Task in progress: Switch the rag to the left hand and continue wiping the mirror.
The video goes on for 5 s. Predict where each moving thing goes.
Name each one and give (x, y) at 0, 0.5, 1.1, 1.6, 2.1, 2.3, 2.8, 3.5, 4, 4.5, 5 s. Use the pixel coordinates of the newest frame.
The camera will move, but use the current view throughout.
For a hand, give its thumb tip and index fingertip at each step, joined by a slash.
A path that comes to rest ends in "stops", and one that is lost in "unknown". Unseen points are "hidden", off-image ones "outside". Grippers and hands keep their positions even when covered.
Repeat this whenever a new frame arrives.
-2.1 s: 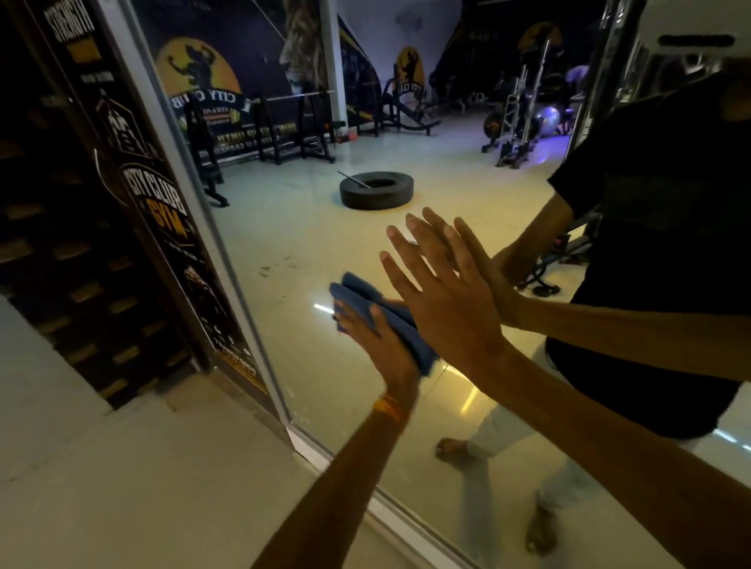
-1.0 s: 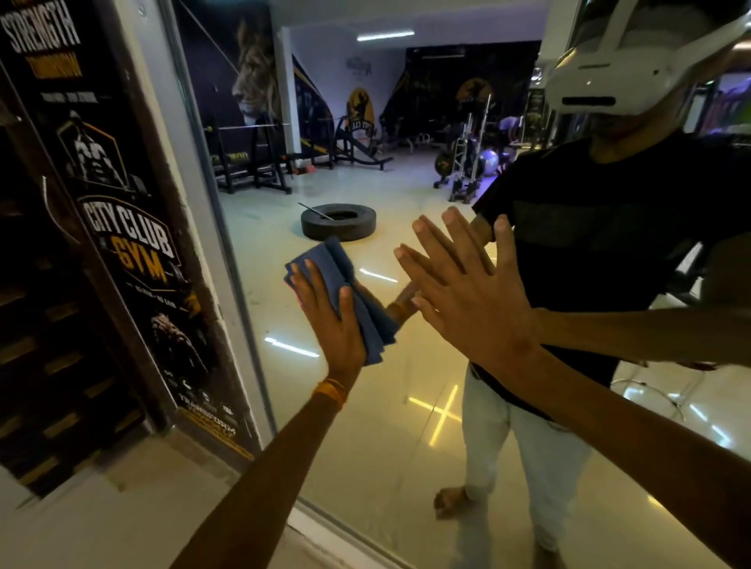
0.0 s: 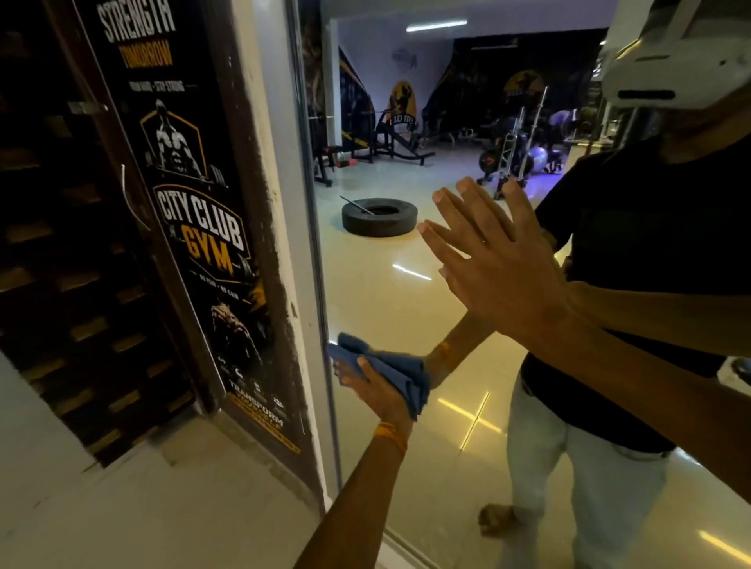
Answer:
folded blue rag with red trim: (378, 375) (382, 318) (378, 347) (413, 351) (479, 303) (562, 334) (592, 358) (391, 263) (383, 233) (351, 222) (341, 211)
left hand: (358, 345)/(335, 355) (379, 296)/(344, 289) (362, 329)/(335, 325) (403, 333)/(368, 323) (482, 285)/(433, 264) (573, 323)/(524, 280) (596, 347)/(544, 305) (408, 247)/(368, 223) (409, 252)/(405, 203) (378, 229)/(359, 180) (363, 209)/(343, 172)
right hand: (451, 258)/(438, 211) (469, 254)/(453, 210) (480, 253)/(472, 203) (547, 267)/(542, 209) (715, 290)/(712, 217) outside outside (570, 278)/(583, 211) (504, 222)/(512, 169) (487, 237)/(496, 186) (443, 227)/(453, 182)

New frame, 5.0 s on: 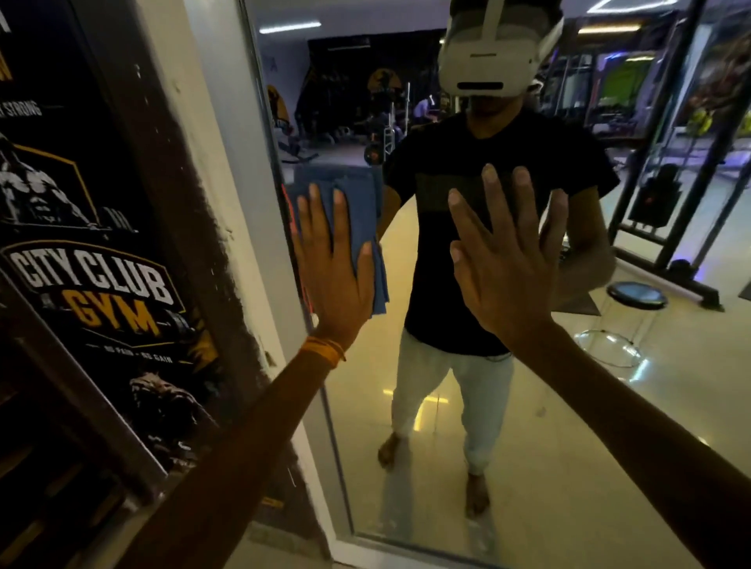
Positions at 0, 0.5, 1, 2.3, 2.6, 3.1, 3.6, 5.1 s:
folded blue rag with red trim: (337, 238) (337, 264) (352, 288) (449, 265) (411, 210) (347, 138) (385, 132) (518, 320)
left hand: (365, 232)/(328, 193) (368, 266)/(335, 228) (381, 291)/(346, 256) (479, 282)/(498, 233) (444, 218)/(432, 154) (384, 128)/(351, 52) (427, 128)/(403, 44) (543, 341)/(556, 295)
right hand: (460, 236)/(468, 187) (436, 292)/(455, 252) (446, 312)/(460, 277) (575, 280)/(589, 236) (565, 208)/(581, 151) (499, 140)/(511, 70) (535, 139)/(547, 63) (652, 287)/(668, 242)

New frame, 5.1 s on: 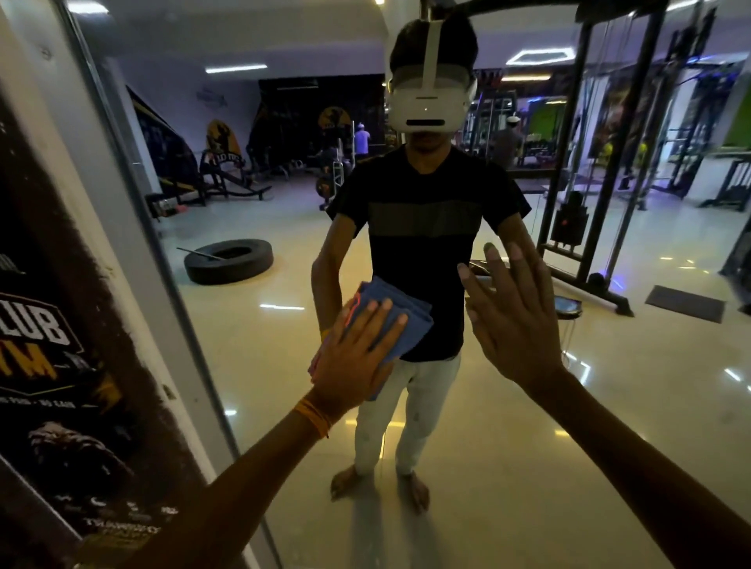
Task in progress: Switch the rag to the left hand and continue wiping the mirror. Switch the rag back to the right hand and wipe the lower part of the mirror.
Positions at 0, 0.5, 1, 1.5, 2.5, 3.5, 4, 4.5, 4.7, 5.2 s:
folded blue rag with red trim: (373, 333) (397, 375) (414, 369) (423, 382) outside (351, 464) (319, 457) (309, 478) (324, 462) (303, 494)
left hand: (399, 350)/(398, 309) (415, 393)/(429, 361) (434, 384)/(446, 357) (434, 389)/(427, 346) (335, 506)/(325, 476) (231, 457)/(233, 426) (247, 454)/(234, 428) (243, 466)/(230, 445) (244, 457)/(222, 445) (244, 466)/(227, 449)
right hand: (471, 298)/(473, 261) (502, 335)/(511, 301) (499, 338)/(510, 303) (496, 395)/(496, 365) (359, 531)/(356, 523) (338, 463)/(366, 445) (296, 477)/(293, 449) (294, 488)/(281, 467) (302, 459)/(303, 439) (288, 498)/(276, 480)

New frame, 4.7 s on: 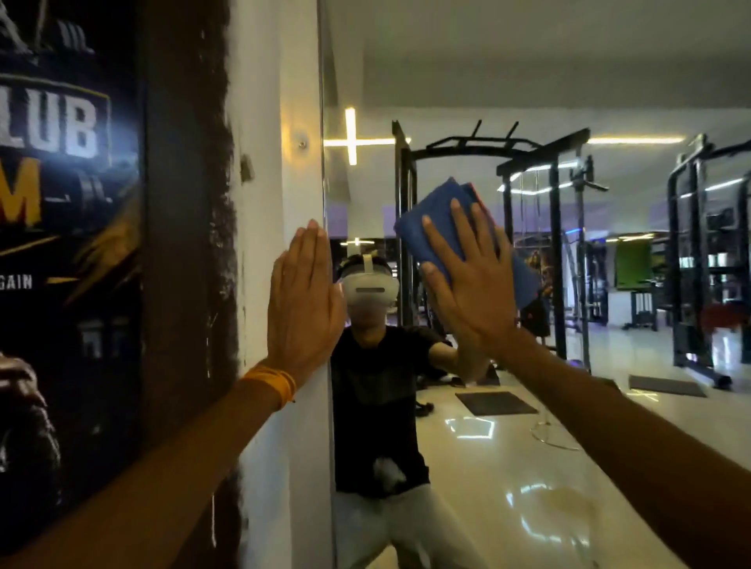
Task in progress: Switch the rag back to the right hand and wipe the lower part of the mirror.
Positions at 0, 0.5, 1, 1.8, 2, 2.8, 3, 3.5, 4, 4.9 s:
folded blue rag with red trim: (466, 246) (425, 332) (428, 433) (428, 458) (443, 467) (403, 527) (398, 424) (424, 471) (451, 547) outside
left hand: (333, 279)/(317, 229) (335, 289)/(319, 243) (329, 365)/(320, 319) (332, 407)/(319, 364) (330, 421)/(319, 380) (327, 375)/(315, 331) (324, 378)/(315, 336) (326, 379)/(316, 337) (335, 427)/(318, 382) (332, 446)/(312, 404)
right hand: (428, 258)/(435, 213) (396, 355)/(380, 316) (405, 468)/(385, 428) (406, 487)/(397, 443) (431, 491)/(404, 460) (403, 568)/(356, 536) (378, 452)/(363, 415) (405, 500)/(393, 460) outside/(418, 529) outside

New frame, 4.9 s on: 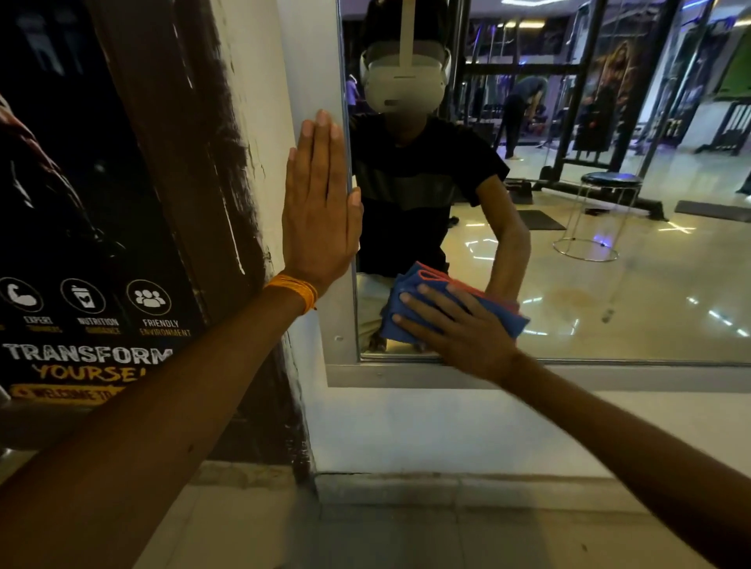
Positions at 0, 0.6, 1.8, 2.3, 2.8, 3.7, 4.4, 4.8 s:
folded blue rag with red trim: (451, 313) (480, 313) (512, 197) (565, 73) outside outside outside outside
left hand: (349, 185)/(324, 132) (346, 197)/(327, 146) (347, 201)/(326, 146) (354, 47)/outside (374, 0)/outside outside outside outside
right hand: (429, 327)/(403, 307) (465, 320)/(423, 315) (472, 213)/(469, 172) (517, 83)/(529, 4) outside outside outside outside

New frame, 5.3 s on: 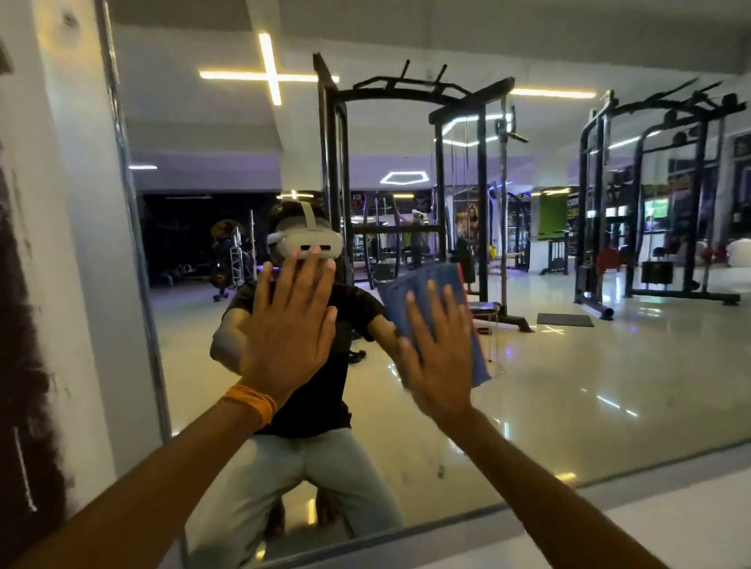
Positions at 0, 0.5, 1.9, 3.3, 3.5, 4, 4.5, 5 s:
folded blue rag with red trim: (434, 327) (421, 387) (398, 501) (372, 469) (436, 404) (406, 279) (366, 178) hidden
left hand: (330, 307)/(321, 258) (324, 347)/(313, 302) (328, 444)/(316, 405) (279, 440)/(265, 394) (273, 416)/(258, 371) (249, 351)/(222, 302) (216, 266)/(176, 214) (236, 296)/(202, 243)
right hand: (406, 329)/(417, 288) (390, 403)/(394, 362) (373, 507)/(390, 466) (353, 493)/(333, 468) (418, 398)/(432, 360) (378, 271)/(393, 229) (330, 174)/(338, 122) unknown

